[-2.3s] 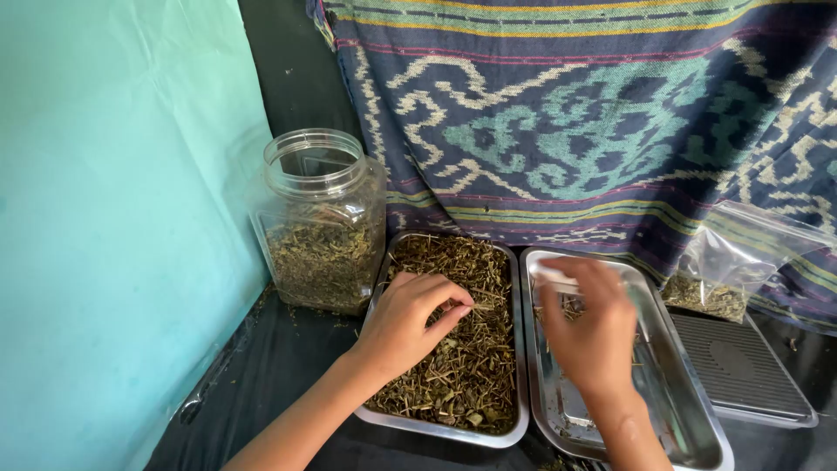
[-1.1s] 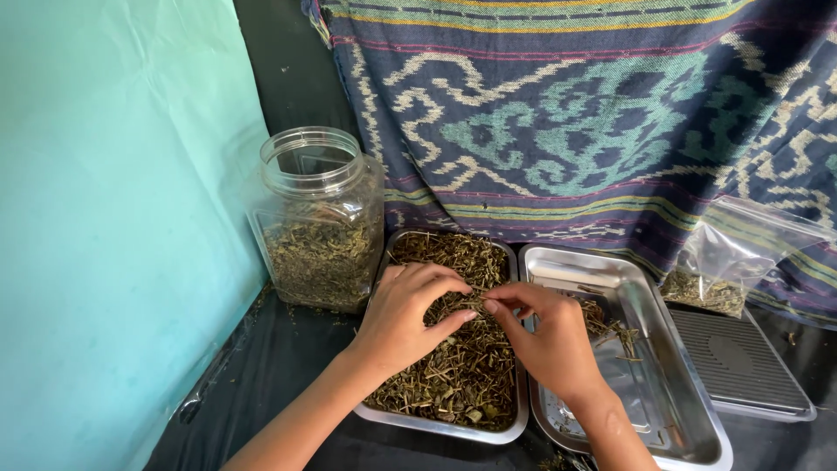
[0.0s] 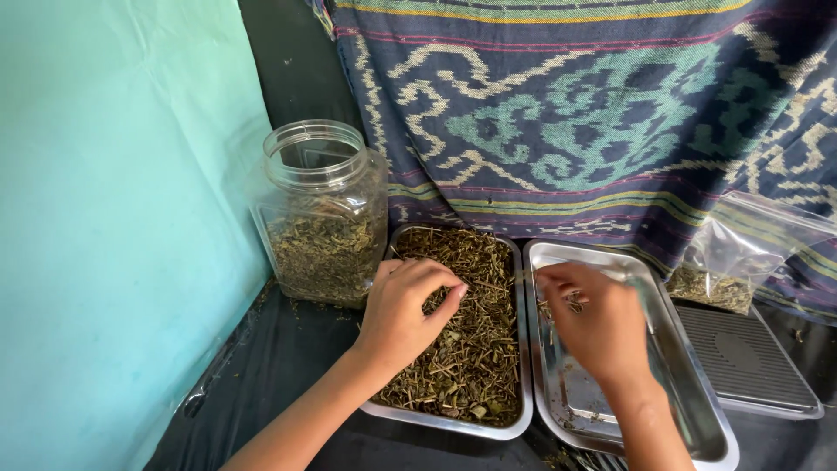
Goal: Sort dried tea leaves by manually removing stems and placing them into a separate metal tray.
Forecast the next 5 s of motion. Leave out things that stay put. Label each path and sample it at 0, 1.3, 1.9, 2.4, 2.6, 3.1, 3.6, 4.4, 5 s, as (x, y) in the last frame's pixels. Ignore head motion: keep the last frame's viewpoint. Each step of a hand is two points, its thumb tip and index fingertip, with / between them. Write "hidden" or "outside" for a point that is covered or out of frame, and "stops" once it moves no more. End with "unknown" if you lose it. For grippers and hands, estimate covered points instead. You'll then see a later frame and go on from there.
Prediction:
thin dried tea stem: hidden (477, 306) (566, 267) hidden hidden hidden hidden hidden hidden
left hand: (463, 290)/(464, 287) (479, 315)/(476, 304) (461, 297)/(468, 291) (473, 307)/(477, 299) (463, 294)/(467, 290) (464, 294)/(453, 291) (466, 296)/(460, 292) (453, 288)/(454, 289) (483, 330)/(492, 290)
right hand: (544, 283)/(542, 274) (487, 312)/(485, 307) (565, 272)/(567, 264) (494, 311)/(484, 308) (543, 291)/(548, 286) (475, 323)/(477, 312) (478, 315)/(475, 314) (449, 355)/(442, 339) (489, 309)/(482, 301)

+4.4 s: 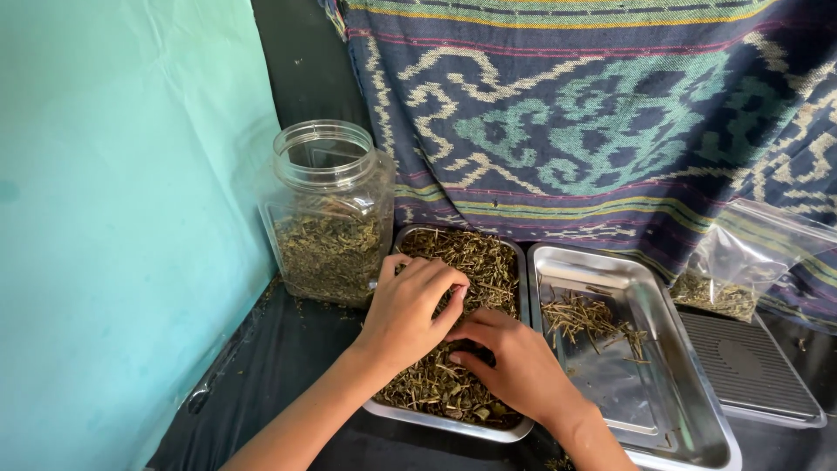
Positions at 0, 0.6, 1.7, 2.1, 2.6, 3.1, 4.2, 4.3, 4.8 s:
small dried tea leaf: hidden (493, 302) (372, 153) hidden hidden hidden hidden hidden hidden
left hand: (460, 289)/(461, 290) (489, 333)/(499, 293) (365, 156)/(367, 154) (404, 272)/(430, 291) (506, 367)/(488, 382) (456, 311)/(450, 307) (459, 266)/(462, 262) (451, 276)/(452, 273) (480, 319)/(482, 299)
right hand: (455, 357)/(448, 340) (495, 312)/(488, 303) (489, 325)/(486, 322) (486, 328)/(485, 325) (492, 330)/(487, 326) (494, 319)/(485, 312) (452, 353)/(447, 338) (447, 360)/(440, 342) (487, 312)/(479, 311)

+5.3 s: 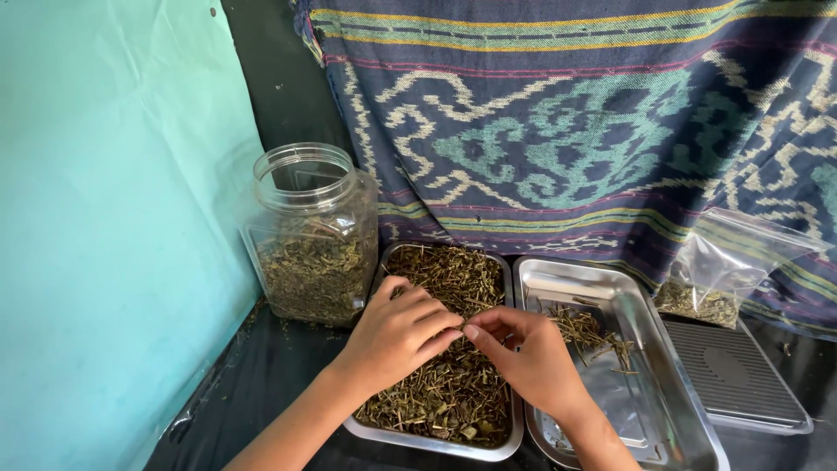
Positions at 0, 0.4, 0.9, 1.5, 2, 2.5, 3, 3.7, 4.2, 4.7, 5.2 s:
small dried tea leaf: (463, 326) (340, 184) hidden hidden hidden hidden hidden hidden hidden hidden hidden
thin dried tea stem: hidden hidden hidden hidden hidden hidden (460, 325) (463, 331) (564, 281) hidden hidden
left hand: (459, 330)/(458, 320) (344, 191)/(341, 194) (345, 187)/(348, 180) (419, 317)/(422, 307) (416, 328)/(415, 321) (433, 324)/(431, 320) (450, 329)/(451, 324) (456, 332)/(458, 326) (423, 293)/(415, 290) (428, 303)/(427, 295) (442, 322)/(443, 314)
right hand: (466, 330)/(461, 334) (458, 334)/(458, 343) (472, 332)/(466, 326) (483, 326)/(477, 318) (478, 331)/(475, 323) (476, 329)/(473, 322) (469, 332)/(462, 324) (464, 336)/(460, 324) (569, 290)/(563, 283) (468, 365)/(466, 354) (476, 337)/(472, 337)

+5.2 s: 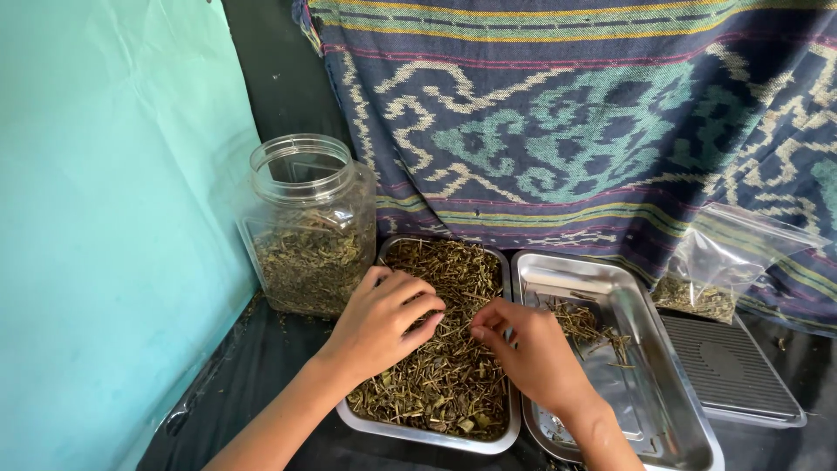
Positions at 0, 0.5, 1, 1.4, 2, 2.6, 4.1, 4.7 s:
thin dried tea stem: hidden hidden hidden hidden hidden hidden (457, 322) (484, 300)
left hand: (442, 315)/(442, 307) (437, 307)/(434, 303) (439, 306)/(432, 304) (450, 329)/(447, 317) (453, 328)/(448, 323) (439, 306)/(433, 303) (447, 321)/(445, 316) (445, 316)/(444, 312)
right hand: (475, 331)/(471, 330) (534, 296)/(532, 291) (481, 350)/(470, 339) (473, 337)/(472, 331) (464, 339)/(463, 327) (556, 285)/(561, 276) (472, 333)/(461, 326) (505, 307)/(497, 299)

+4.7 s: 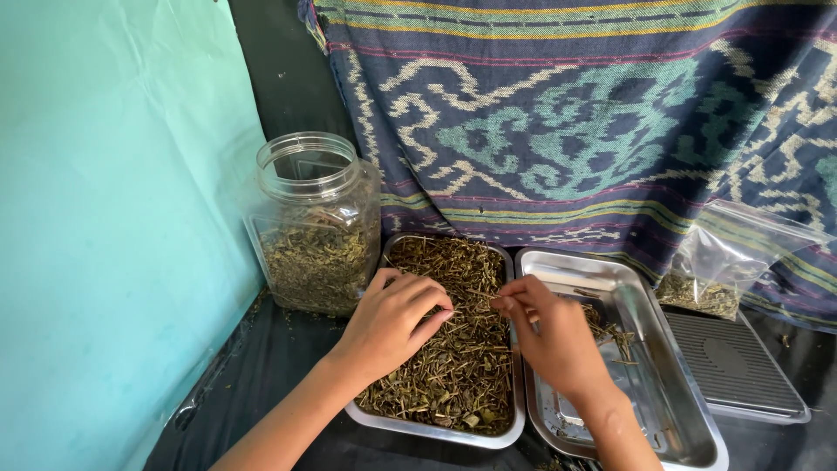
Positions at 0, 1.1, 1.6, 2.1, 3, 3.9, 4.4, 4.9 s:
thin dried tea stem: hidden hidden hidden (470, 342) (465, 325) hidden hidden hidden
thin dried tea stem: hidden hidden hidden hidden hidden (472, 342) (466, 325) (475, 319)
left hand: (450, 312)/(449, 308) (457, 320)/(455, 311) (442, 299)/(440, 296) (444, 301)/(438, 300) (461, 329)/(457, 320) (446, 304)/(445, 296) (464, 335)/(463, 318) (457, 322)/(455, 317)
right hand: (510, 303)/(502, 296) (467, 322)/(464, 310) (547, 281)/(551, 264) (477, 346)/(474, 342) (471, 330)/(468, 321) (480, 347)/(475, 341) (472, 332)/(471, 324) (474, 336)/(472, 316)

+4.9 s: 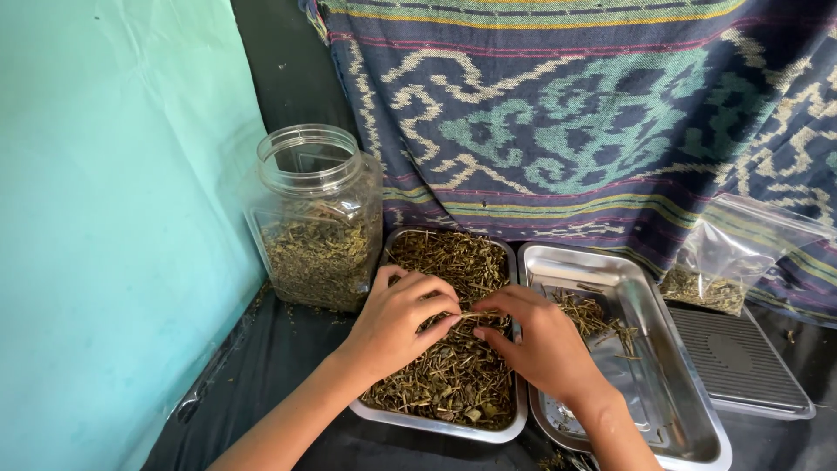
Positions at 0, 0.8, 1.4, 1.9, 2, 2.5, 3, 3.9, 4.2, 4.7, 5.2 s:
thin dried tea stem: (476, 314) (573, 267) hidden hidden hidden hidden hidden hidden hidden hidden hidden
thin dried tea stem: hidden hidden hidden hidden hidden (470, 342) (471, 325) (466, 320) (535, 277) hidden hidden
left hand: (458, 317)/(457, 313) (445, 307)/(447, 308) (453, 311)/(453, 311) (444, 296)/(439, 299) (446, 298)/(437, 300) (449, 304)/(443, 303) (466, 327)/(465, 307) (462, 321)/(454, 317) (447, 312)/(451, 310) (452, 313)/(456, 311) (451, 309)/(446, 301)
right hand: (475, 332)/(473, 311) (577, 275)/(579, 269) (493, 308)/(485, 303) (522, 297)/(519, 282) (483, 331)/(482, 316) (476, 346)/(473, 336) (479, 331)/(478, 326) (475, 326)/(471, 318) (540, 291)/(534, 277) (507, 301)/(502, 290) (510, 308)/(500, 302)

